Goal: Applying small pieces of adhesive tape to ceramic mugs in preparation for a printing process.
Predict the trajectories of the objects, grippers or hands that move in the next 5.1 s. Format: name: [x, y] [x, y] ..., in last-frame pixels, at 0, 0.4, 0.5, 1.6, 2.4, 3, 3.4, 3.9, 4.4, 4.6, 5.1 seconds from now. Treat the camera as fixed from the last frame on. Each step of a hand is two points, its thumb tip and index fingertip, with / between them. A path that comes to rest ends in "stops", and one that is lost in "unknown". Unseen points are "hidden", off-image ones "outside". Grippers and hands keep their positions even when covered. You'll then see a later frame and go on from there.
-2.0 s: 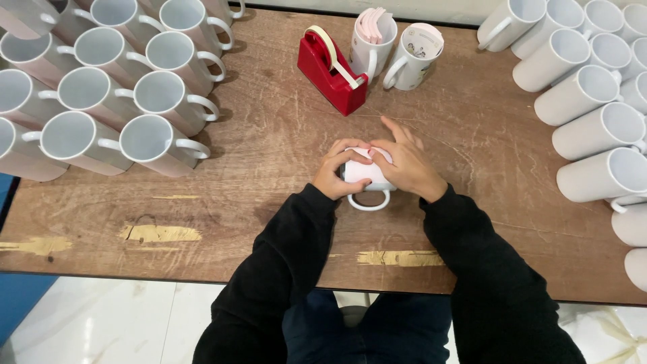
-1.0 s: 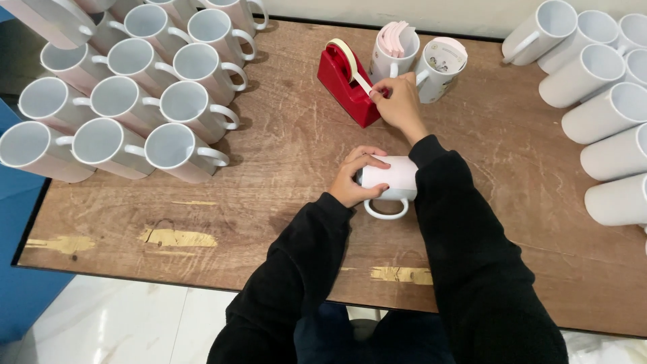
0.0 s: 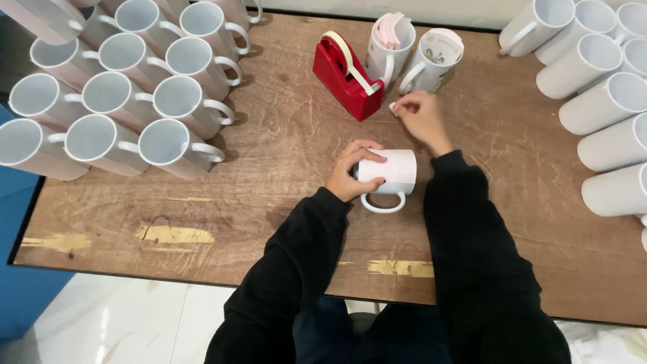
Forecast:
white mug with pink paper attached: [386, 171] [386, 171] [386, 172] [386, 173] [386, 170] [387, 182] [383, 182] [378, 180] [198, 150] [63, 126] outside
small piece of tape: [392, 107] [405, 176] [398, 184] hidden hidden hidden hidden hidden hidden hidden hidden
left hand: [386, 181]/[385, 160] [387, 182]/[386, 161] [388, 182]/[386, 161] [388, 182]/[385, 162] [388, 198]/[387, 161] [389, 196]/[385, 164] [386, 196]/[379, 163] [375, 177]/[367, 152] [171, 136]/[156, 114] [44, 117]/[29, 100] outside
right hand: [398, 108]/[395, 107] [403, 177]/[407, 163] [399, 185]/[403, 163] [392, 169]/[408, 164] [381, 185]/[392, 146] [383, 201]/[398, 171] [364, 220]/[373, 209] [370, 210]/[378, 206] [262, 142]/[259, 158] [142, 111]/[150, 131] [4, 27]/[20, 51]

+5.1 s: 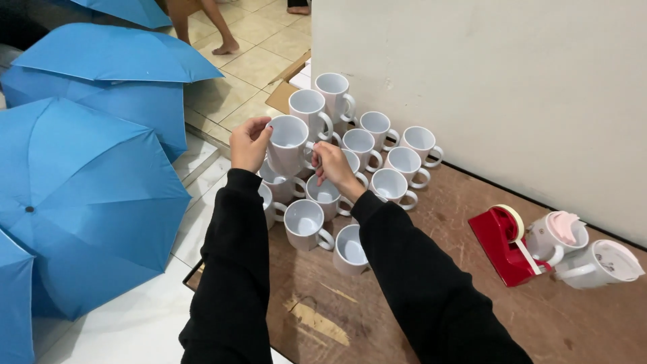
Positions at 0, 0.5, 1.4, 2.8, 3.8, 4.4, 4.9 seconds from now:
white mug with pink paper attached: [288, 145] [287, 142] [352, 190] stops
left hand: [271, 129]/[269, 119] [268, 125]/[271, 117] outside outside outside outside outside
right hand: [314, 146]/[312, 160] [310, 143]/[306, 154] outside outside outside outside [603, 264]/[586, 264]

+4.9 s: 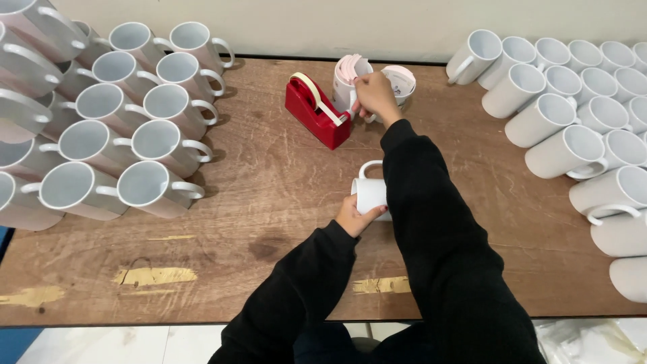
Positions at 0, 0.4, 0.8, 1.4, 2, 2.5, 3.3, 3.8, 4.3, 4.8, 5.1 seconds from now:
white ceramic mug: [372, 197] [367, 194] [365, 192] [370, 194] [375, 195] [377, 198] [391, 196] [407, 191] [403, 188] [402, 189] [394, 191]
pink transfer paper sheet: hidden [361, 67] [358, 66] [363, 66] [363, 67] [411, 181] [383, 202] stops
left hand: [388, 206]/[374, 208] [384, 206]/[371, 208] [382, 208]/[375, 204] [382, 208]/[376, 203] [383, 208]/[377, 204] [369, 185]/[373, 190] [370, 208]/[369, 202] [385, 218]/[385, 185] [385, 220]/[381, 183] stops
right hand: [355, 82]/[351, 90] [359, 82]/[356, 87] [360, 79]/[361, 65] [348, 74]/[364, 68] [374, 71]/[370, 60] [400, 149]/[397, 144] [392, 224]/[395, 188] [393, 220]/[399, 187] [393, 220]/[398, 187] [411, 210]/[412, 174] [400, 153]/[402, 140]

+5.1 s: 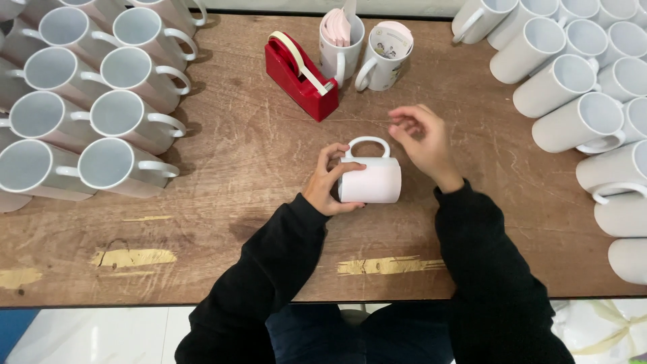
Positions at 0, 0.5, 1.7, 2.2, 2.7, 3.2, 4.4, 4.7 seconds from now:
small piece of tape: hidden [317, 85] [371, 107] [393, 149] [426, 146] [422, 147] [377, 167] [372, 167]
right hand: [388, 128]/[391, 112] [319, 85]/[318, 83] [375, 113]/[369, 104] [394, 165]/[394, 145] [407, 169]/[431, 146] [404, 171]/[428, 148] [382, 169]/[377, 168] [370, 174]/[373, 165]

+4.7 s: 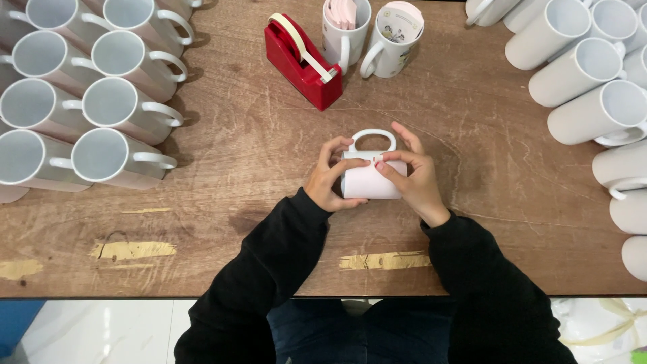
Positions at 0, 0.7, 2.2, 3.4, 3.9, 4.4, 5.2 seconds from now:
right hand: [375, 167]/[378, 158] [373, 170]/[379, 158] [406, 161]/[399, 134] [407, 161]/[400, 137] [406, 163]/[400, 138] [407, 163]/[401, 141] [361, 181]/[376, 154]

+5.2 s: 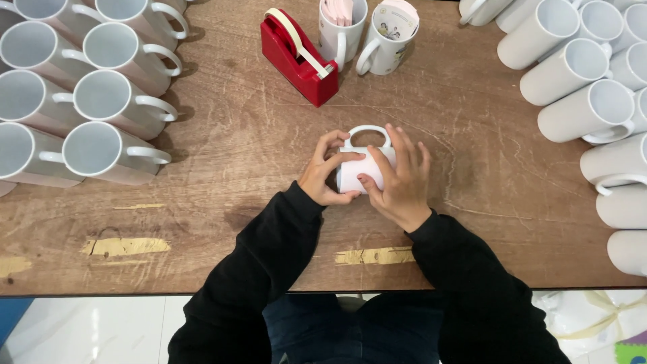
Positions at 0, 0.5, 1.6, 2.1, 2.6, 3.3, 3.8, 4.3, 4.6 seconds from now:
white ceramic mug: [365, 170] [369, 166] [368, 157] [354, 156] [355, 157] [367, 158] stops
pink transfer paper sheet: [361, 175] [369, 169] [368, 158] [355, 156] [357, 156] [368, 158] stops
small piece of tape: hidden hidden hidden [316, 65] [325, 78] [366, 62] [383, 172] [370, 174] [370, 173]
left hand: [362, 194]/[363, 154] [362, 189]/[360, 146] [359, 174]/[351, 178] stops
right hand: [357, 176]/[372, 149] [374, 190]/[375, 154] [372, 158]/[376, 118] [320, 69]/[318, 68] [325, 78]/[326, 78] [364, 64]/[362, 58] [383, 177]/[387, 167] [374, 171]/[395, 160] [372, 169]/[392, 163]

